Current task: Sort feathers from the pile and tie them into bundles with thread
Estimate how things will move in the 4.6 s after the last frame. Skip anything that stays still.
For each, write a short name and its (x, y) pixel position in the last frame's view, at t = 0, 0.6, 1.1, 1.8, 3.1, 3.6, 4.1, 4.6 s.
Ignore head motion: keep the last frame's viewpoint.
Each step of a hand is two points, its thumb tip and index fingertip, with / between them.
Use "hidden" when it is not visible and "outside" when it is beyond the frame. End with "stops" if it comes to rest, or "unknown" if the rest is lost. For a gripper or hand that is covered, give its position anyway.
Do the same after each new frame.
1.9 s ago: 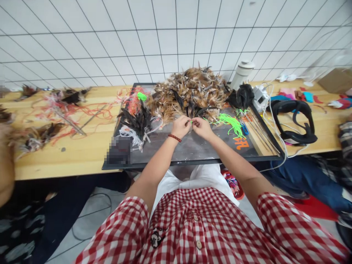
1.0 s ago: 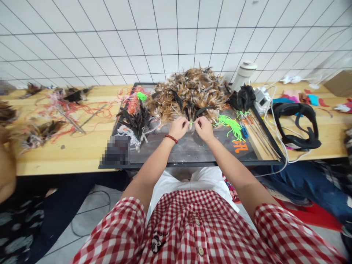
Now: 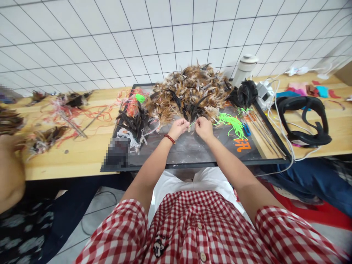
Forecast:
right hand: (197, 123)/(195, 125) (191, 122)/(192, 126) (192, 123)/(189, 124) (194, 122)/(192, 123) (193, 122)/(190, 119) (193, 120)/(193, 121) stops

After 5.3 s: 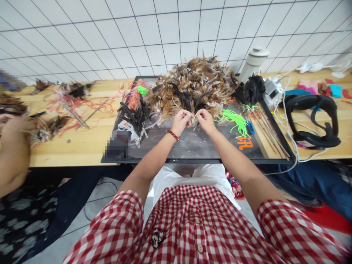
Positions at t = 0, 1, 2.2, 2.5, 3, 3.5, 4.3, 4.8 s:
left hand: (193, 113)/(189, 116) (194, 117)/(190, 117) (191, 118)/(190, 119) (191, 120)/(188, 120) (197, 121)/(191, 121) (194, 119)/(189, 119) (191, 118)/(186, 119) (191, 118)/(186, 117)

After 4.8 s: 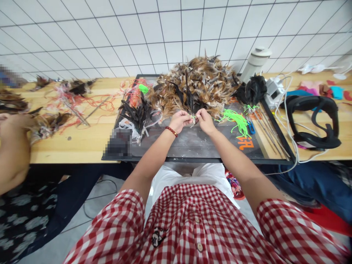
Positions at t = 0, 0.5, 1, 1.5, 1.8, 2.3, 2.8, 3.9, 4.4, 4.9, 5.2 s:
black feather bundle with green thread: (189, 99) (189, 100) (191, 100) (192, 102) (192, 102) (191, 98) (191, 97) (196, 96) (248, 75) (254, 90) (252, 91)
left hand: (192, 117)/(187, 116) (191, 121)/(190, 117) (191, 120)/(191, 119) (190, 118)/(190, 117) (191, 119)/(189, 117) (191, 124)/(191, 119) (194, 119)/(189, 115) (194, 118)/(192, 121) (195, 120)/(194, 116) (195, 118)/(194, 115) (180, 106)/(179, 106)
right hand: (195, 114)/(197, 116) (194, 117)/(189, 115) (193, 118)/(192, 118) (195, 117)/(194, 118) (196, 116)/(196, 116) (197, 115)/(196, 116) (194, 117)/(193, 118) (193, 115)/(196, 119) (242, 87)/(243, 90) (254, 98)/(256, 96) (203, 109)/(200, 109)

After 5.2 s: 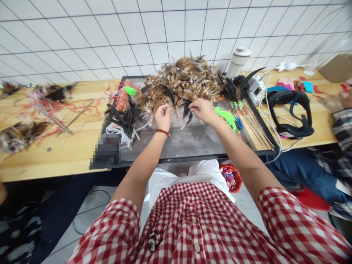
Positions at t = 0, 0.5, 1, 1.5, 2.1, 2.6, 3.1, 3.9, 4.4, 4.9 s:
brown and black feather bunch: (166, 97) (167, 98) (165, 93) (165, 95) (170, 95) (174, 95) (174, 96) (161, 97) (158, 103) (159, 101)
left hand: (171, 107)/(169, 107) (172, 110)/(173, 109) (175, 111)/(176, 110) (179, 109)/(179, 111) (180, 111)/(180, 112) (182, 112)/(180, 113) (182, 113)/(179, 113) (177, 109)/(172, 114) (179, 107)/(175, 112) (176, 107)/(175, 113)
right hand: (193, 109)/(190, 109) (189, 111)/(185, 112) (183, 110)/(183, 112) (180, 112)/(181, 111) (184, 110)/(184, 114) (182, 109)/(183, 112) (183, 111)/(183, 115) (180, 112)/(181, 116) (178, 113)/(181, 118) (177, 115)/(180, 115)

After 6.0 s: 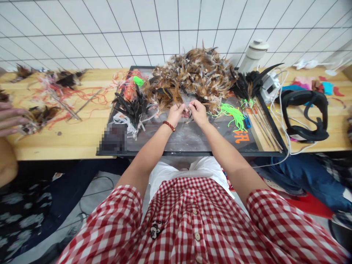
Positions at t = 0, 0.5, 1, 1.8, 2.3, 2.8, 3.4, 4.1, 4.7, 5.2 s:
brown and black feather bunch: (170, 94) (174, 93) (176, 82) (197, 88) (177, 85) (194, 88) (183, 86) (198, 87) (170, 79) (172, 80)
long dark feather: hidden hidden hidden hidden hidden hidden hidden hidden (205, 104) (197, 98)
left hand: (188, 102)/(185, 109) (192, 104)/(187, 110) (184, 101)/(183, 103) (191, 110)/(190, 113) (183, 103)/(183, 105) (191, 110)/(190, 113) (190, 106)/(188, 109) (194, 111)/(193, 115) (180, 97)/(180, 101) (180, 98)/(181, 102)
right hand: (187, 102)/(190, 108) (188, 101)/(190, 107) (193, 114)/(187, 114) (191, 106)/(189, 107) (195, 122)/(192, 120) (191, 107)/(189, 109) (188, 108)/(189, 99) (189, 98)/(192, 103) (210, 99)/(212, 102) (203, 104)/(206, 107)

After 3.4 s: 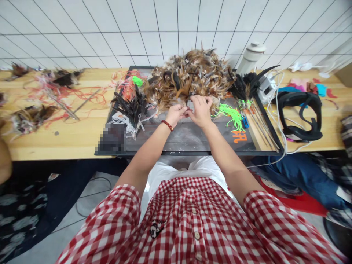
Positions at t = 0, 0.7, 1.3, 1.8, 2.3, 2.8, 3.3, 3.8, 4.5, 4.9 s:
brown and black feather bunch: (183, 87) (197, 88) (169, 79) (171, 81) (188, 87) (194, 88) (175, 80) (187, 82) (188, 85) (197, 89)
long dark feather: hidden hidden (204, 105) (197, 99) (200, 82) (202, 80) (178, 69) (191, 73) (196, 79) (206, 85)
neon green thread: hidden hidden hidden hidden hidden hidden (202, 113) (212, 111) (215, 120) (215, 120)
left hand: (190, 106)/(187, 109) (193, 111)/(192, 115) (179, 97)/(179, 101) (180, 99)/(180, 102) (188, 107)/(189, 111) (191, 108)/(189, 111) (182, 99)/(181, 104) (189, 105)/(187, 110) (186, 105)/(186, 108) (188, 109)/(189, 112)
right hand: (187, 109)/(188, 99) (189, 98)/(192, 104) (209, 100)/(210, 102) (202, 105)/(205, 107) (194, 101)/(199, 100) (194, 101)/(198, 100) (205, 112)/(206, 110) (192, 95)/(194, 105) (191, 102)/(191, 108) (192, 103)/(192, 109)

